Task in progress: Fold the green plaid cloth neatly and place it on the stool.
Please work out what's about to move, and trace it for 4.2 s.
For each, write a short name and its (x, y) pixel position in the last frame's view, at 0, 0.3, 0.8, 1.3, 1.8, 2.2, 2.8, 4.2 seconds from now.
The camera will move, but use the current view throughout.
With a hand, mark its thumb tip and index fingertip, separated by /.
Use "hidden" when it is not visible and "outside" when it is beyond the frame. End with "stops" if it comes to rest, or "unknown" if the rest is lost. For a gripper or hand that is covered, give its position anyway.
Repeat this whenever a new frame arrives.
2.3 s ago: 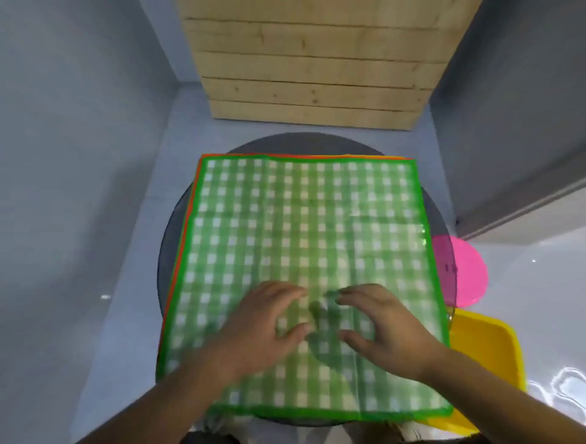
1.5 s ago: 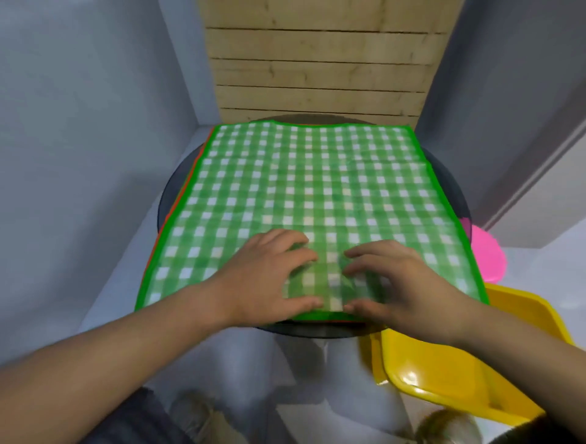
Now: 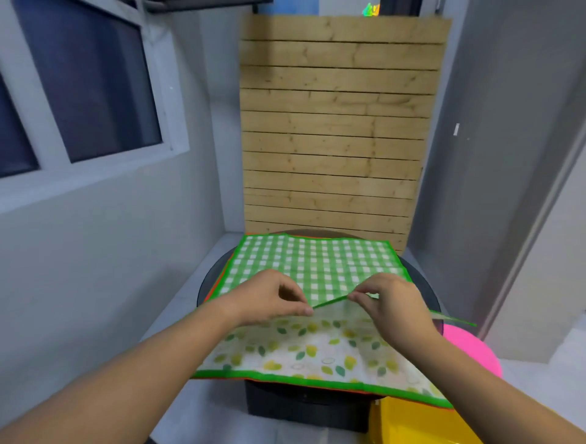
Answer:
green plaid cloth: (313, 279) (323, 279) (318, 290) (317, 302) (316, 296) (318, 292) (314, 290) (319, 303)
left hand: (313, 313)/(309, 310) (309, 250)/(304, 251) (309, 256)/(302, 259) (310, 265)/(302, 267) (309, 264)/(302, 265) (311, 271)/(310, 265) (274, 295)/(265, 279) (312, 278)/(306, 262)
right hand: (349, 294)/(353, 297) (342, 238)/(346, 241) (335, 253)/(339, 258) (335, 267)/(342, 270) (315, 295)/(317, 282) (317, 299)/(318, 285) (318, 303)/(319, 287) (331, 236)/(337, 231)

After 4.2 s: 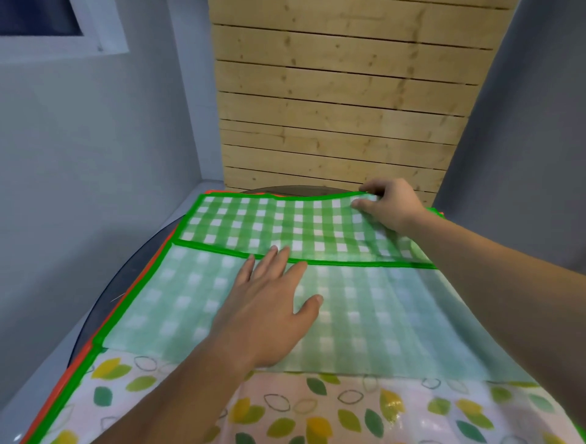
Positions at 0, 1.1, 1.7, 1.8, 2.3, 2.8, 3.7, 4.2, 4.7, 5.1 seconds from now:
green plaid cloth: (320, 298) (354, 328) (349, 329) (348, 327) (335, 318) (331, 317) (348, 317) (327, 314) (337, 335) (319, 347)
left hand: (318, 290)/(307, 251) (346, 391)/(345, 301) (333, 395)/(330, 315) (331, 394)/(328, 316) (331, 348)/(315, 317) (306, 295)/(269, 255) (340, 307)/(341, 267) (351, 316)/(333, 268) (312, 286)/(294, 285) (271, 304)/(266, 312)
right hand: (350, 201)/(359, 191) (411, 383)/(424, 385) (412, 404)/(419, 408) (412, 404)/(421, 406) (356, 323)/(361, 278) (357, 324)/(358, 279) (370, 314)/(365, 272) (451, 316)/(468, 283) (410, 341)/(400, 312) (405, 394)/(399, 401)

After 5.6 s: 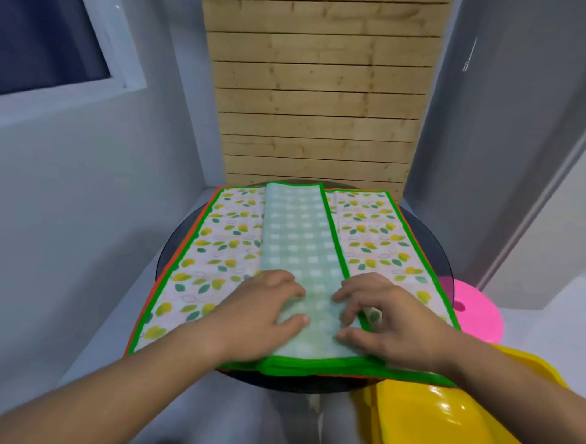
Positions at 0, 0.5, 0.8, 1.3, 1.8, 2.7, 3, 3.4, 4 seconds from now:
green plaid cloth: (302, 255) (305, 262) (304, 261) (300, 263) (300, 264) (304, 264) (308, 244) (301, 246) (299, 247)
left hand: (312, 315)/(310, 286) (307, 400)/(324, 326) (308, 396)/(321, 322) (307, 389)/(317, 319) (304, 372)/(315, 321) (284, 284)/(293, 269) (279, 252)/(288, 255) (268, 267)/(277, 263) (291, 283)/(279, 259)
right hand: (336, 336)/(345, 328) (339, 394)/(337, 358) (331, 383)/(331, 351) (330, 374)/(333, 361) (326, 373)/(331, 358) (334, 246)/(335, 247) (337, 255)/(349, 232) (335, 276)/(336, 272) (316, 287)/(331, 279)

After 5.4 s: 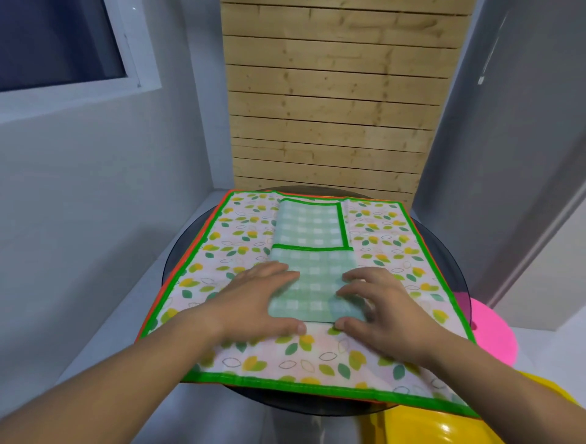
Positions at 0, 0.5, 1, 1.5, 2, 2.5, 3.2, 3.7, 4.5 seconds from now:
left hand: (304, 328)/(298, 268) (307, 329)/(302, 270) (305, 322)/(297, 265) (286, 275)/(291, 267) (289, 266)/(286, 258) (285, 271)/(282, 247) (304, 285)/(277, 255) (286, 286)/(279, 256) (309, 259)/(307, 236)
right hand: (335, 323)/(335, 293) (336, 310)/(332, 299) (362, 281)/(349, 286) (357, 221)/(353, 221) (346, 274)/(355, 236) (336, 281)/(338, 262) (321, 284)/(342, 276) (354, 291)/(343, 275) (320, 255)/(322, 232)

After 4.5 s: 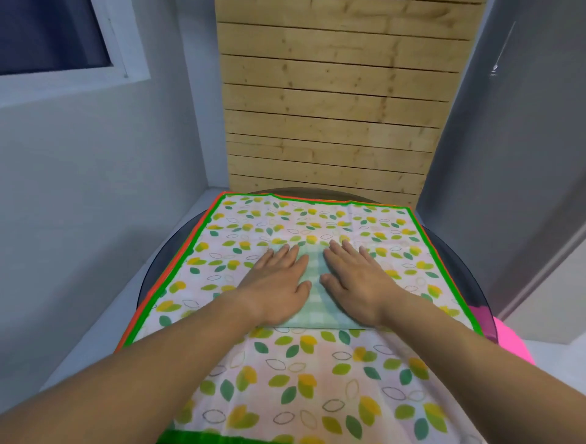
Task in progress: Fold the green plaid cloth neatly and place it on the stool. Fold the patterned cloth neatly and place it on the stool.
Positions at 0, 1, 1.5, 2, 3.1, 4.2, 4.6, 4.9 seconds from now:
green plaid cloth: (314, 285) (308, 286) (315, 282) (358, 271) (526, 353) (523, 343) (540, 390) (540, 390)
left hand: (310, 276)/(307, 248) (307, 282)/(286, 241) (286, 271)/(279, 270) (328, 272)/(313, 245) (534, 375)/(485, 333) (541, 355)/(503, 323) outside (462, 375)/(445, 336)
right hand: (323, 272)/(325, 243) (322, 277)/(332, 246) (353, 267)/(367, 263) (398, 268)/(399, 246) (560, 358)/(561, 342) (561, 362)/(564, 349) outside (518, 363)/(504, 341)

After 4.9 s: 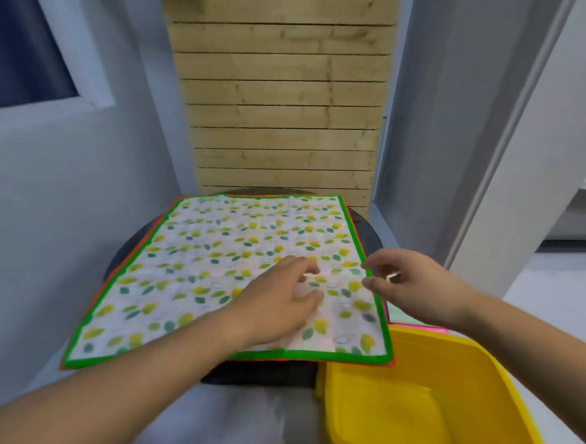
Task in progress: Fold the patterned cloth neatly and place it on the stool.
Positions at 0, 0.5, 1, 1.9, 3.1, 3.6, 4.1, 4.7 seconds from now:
white leaf-patterned cloth with green trim: (247, 261) (247, 261) (258, 260) (259, 248) (270, 264) (267, 262) (264, 254) (265, 252)
left hand: (323, 289)/(321, 269) (211, 369)/(227, 320) (212, 364)/(225, 318) (202, 295)/(205, 291) (244, 222)/(235, 225) (240, 220)/(234, 221) (228, 271)/(229, 265) (227, 271)/(228, 269)
right hand: (361, 277)/(359, 267) (242, 364)/(249, 326) (242, 353)/(252, 332) (259, 282)/(264, 286) (273, 224)/(279, 227) (267, 228)/(272, 230) (268, 274)/(270, 272) (268, 274)/(271, 273)

